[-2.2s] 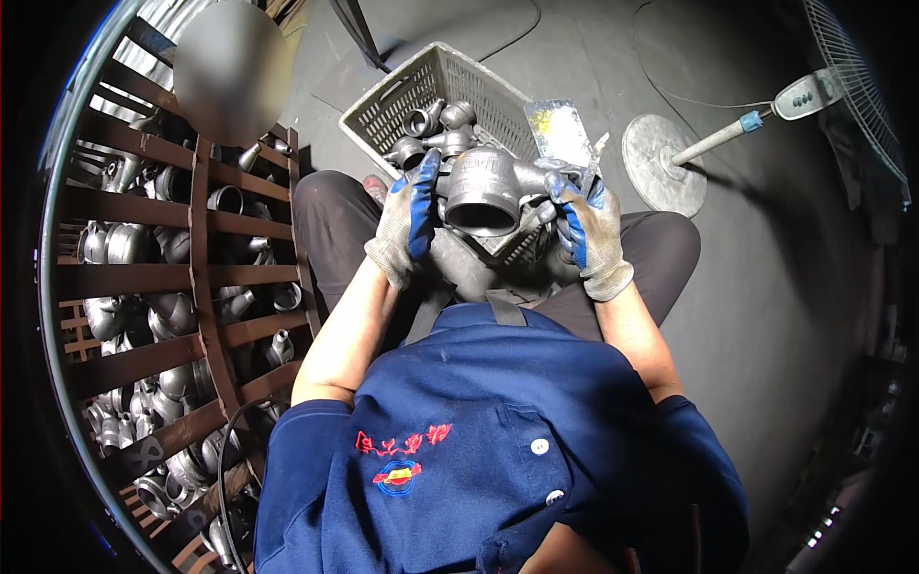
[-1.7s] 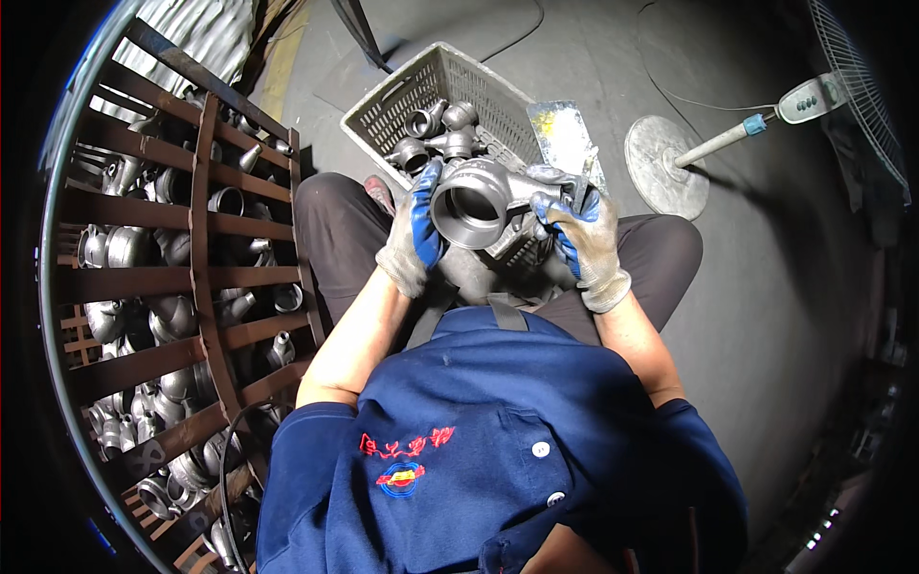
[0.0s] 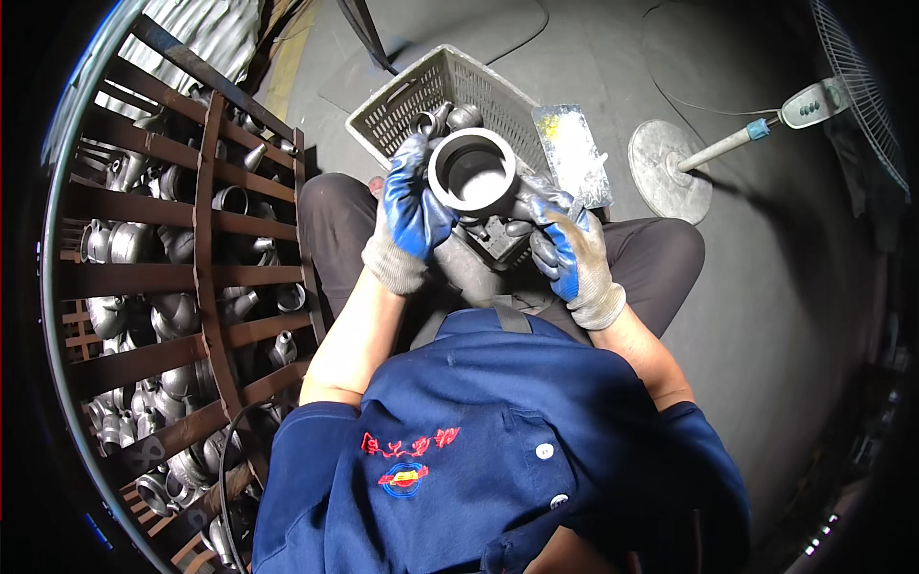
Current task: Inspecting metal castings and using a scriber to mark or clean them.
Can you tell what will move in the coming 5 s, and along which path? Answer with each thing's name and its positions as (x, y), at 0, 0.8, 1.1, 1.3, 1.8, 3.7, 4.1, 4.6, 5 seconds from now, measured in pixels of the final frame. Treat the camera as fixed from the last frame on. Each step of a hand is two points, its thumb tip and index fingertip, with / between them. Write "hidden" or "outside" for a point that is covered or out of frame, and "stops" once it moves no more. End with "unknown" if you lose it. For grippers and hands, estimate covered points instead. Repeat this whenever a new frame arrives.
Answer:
threaded metal casting with spouts: (475, 179) (443, 183) (450, 183) (450, 185) (471, 193) (470, 195) (466, 185) (484, 172) (490, 177)
thin metal scriber: (584, 187) (496, 212) (494, 210) (495, 214) hidden (545, 204) (553, 210) (578, 192) (585, 185)
left hand: (421, 143)/(449, 127) (429, 147)/(456, 127) (418, 154)/(452, 141) (417, 155)/(452, 143) (422, 150)/(469, 142) (417, 154)/(465, 144) (418, 147)/(464, 139) (424, 153)/(444, 144) (436, 153)/(454, 154)
right hand: (543, 206)/(531, 188) (528, 247)/(514, 205) (527, 243)/(511, 208) (536, 240)/(516, 209) (492, 216)/(520, 141) (524, 230)/(512, 213) (526, 237)/(521, 202) (553, 199)/(546, 185) (570, 187)/(550, 188)

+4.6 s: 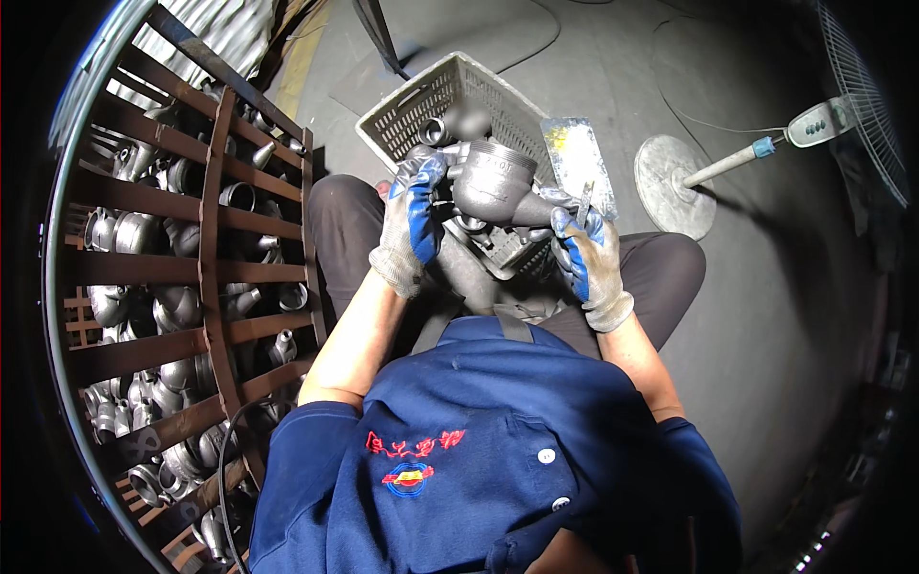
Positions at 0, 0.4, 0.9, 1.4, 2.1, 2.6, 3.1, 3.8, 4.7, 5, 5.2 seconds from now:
threaded metal casting with spouts: (492, 182) (498, 187) (510, 200) hidden hidden hidden hidden hidden hidden hidden hidden
threaded metal casting with spouts: (435, 132) (435, 132) (435, 132) (435, 132) (435, 132) (435, 132) (435, 132) (435, 132) (432, 143) (448, 130) (478, 105)
thin metal scriber: (584, 205) (592, 199) (575, 212) (700, 201) (695, 193) (609, 169) (594, 178) (594, 182) (595, 176) stops
left hand: (434, 160)/(454, 152) (446, 161)/(463, 163) (466, 169)/(467, 164) unknown
right hand: (559, 212)/(553, 197) (576, 200)/(556, 201) (578, 210)/(558, 202) (698, 200)/(695, 192) (691, 200)/(696, 176) (603, 184)/(594, 171) (586, 185)/(582, 173) (590, 187)/(592, 175) (605, 176)/(596, 165) (605, 168)/(598, 150) (591, 178)/(588, 163)

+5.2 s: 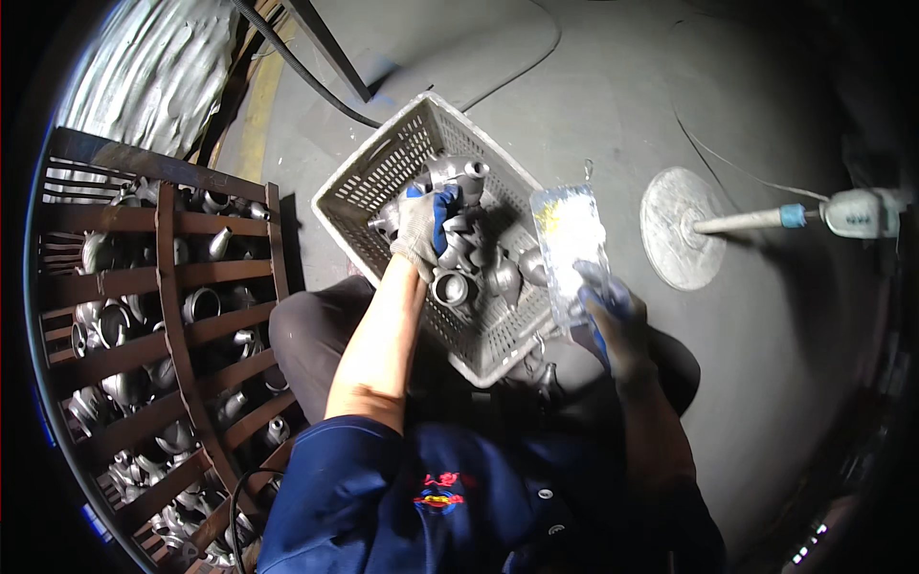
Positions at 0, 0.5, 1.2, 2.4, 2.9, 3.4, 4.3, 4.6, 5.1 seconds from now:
threaded metal casting with spouts: (451, 182) (478, 361) (448, 394) hidden (430, 421) (449, 439) (452, 403) (446, 398) (456, 380)
thin metal scriber: (592, 284) (564, 322) (501, 396) (487, 389) (490, 393) (518, 385) (570, 367) (526, 400) (559, 358)
left hand: (456, 193)/(461, 179) (457, 346)/(472, 307) (404, 324)/(474, 310) unknown
right hand: (584, 295)/(584, 268) (519, 358)/(536, 322) (467, 429)/(482, 377) (531, 423)/(520, 409) (539, 418)/(528, 395) (478, 417)/(507, 349) (521, 395)/(534, 359) (497, 418)/(506, 382) (536, 377)/(530, 353)

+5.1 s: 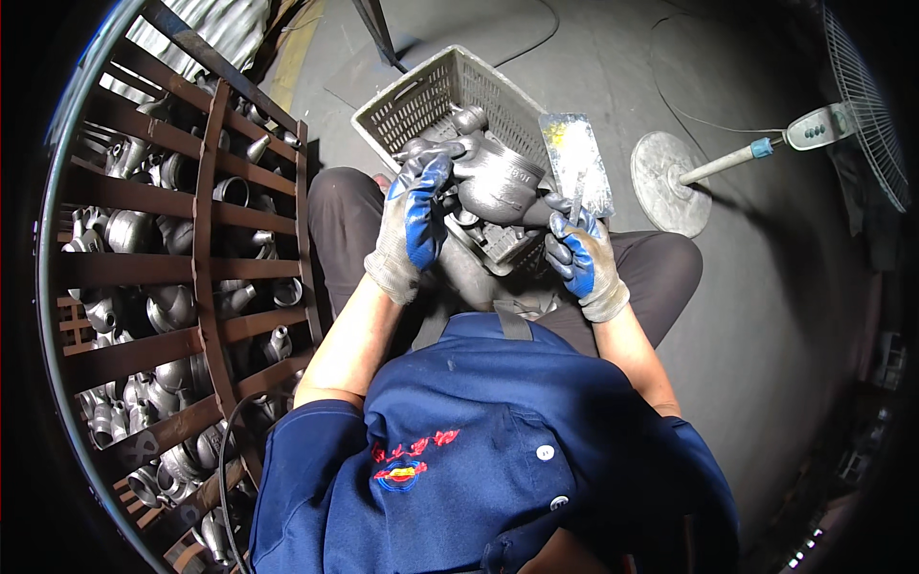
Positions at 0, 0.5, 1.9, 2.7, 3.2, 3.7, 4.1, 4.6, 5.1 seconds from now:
threaded metal casting with spouts: (498, 182) (520, 198) (492, 189) (499, 194) (509, 203) (508, 200) (491, 183) (491, 184) (484, 187)
thin metal scriber: (577, 201) (598, 183) (546, 206) (538, 216) (596, 194) (571, 183) (544, 208) (534, 208) (538, 218)
left hand: (438, 160)/(459, 148) (511, 240)/(509, 172) (513, 232)/(463, 145) (535, 245)/(475, 136) (524, 248)/(486, 154) (527, 246)/(486, 154) (505, 220)/(475, 152) (514, 213)/(474, 138) (504, 219)/(459, 145)
right hand: (559, 218)/(551, 202) (581, 205)/(575, 194) (588, 251)/(569, 221) (584, 252)/(570, 220) (562, 224)/(565, 177) (537, 217)/(536, 175) (568, 264)/(563, 220) (564, 260)/(558, 230) (568, 267)/(562, 241)

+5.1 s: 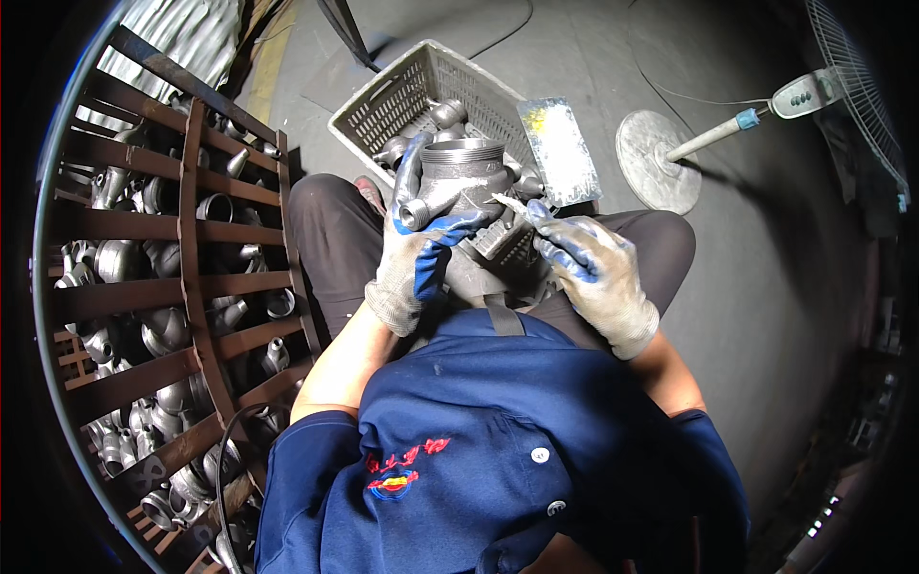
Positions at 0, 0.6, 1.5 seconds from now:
right hand: (554, 255)/(546, 230) (552, 258)/(539, 226) (562, 240)/(550, 207)

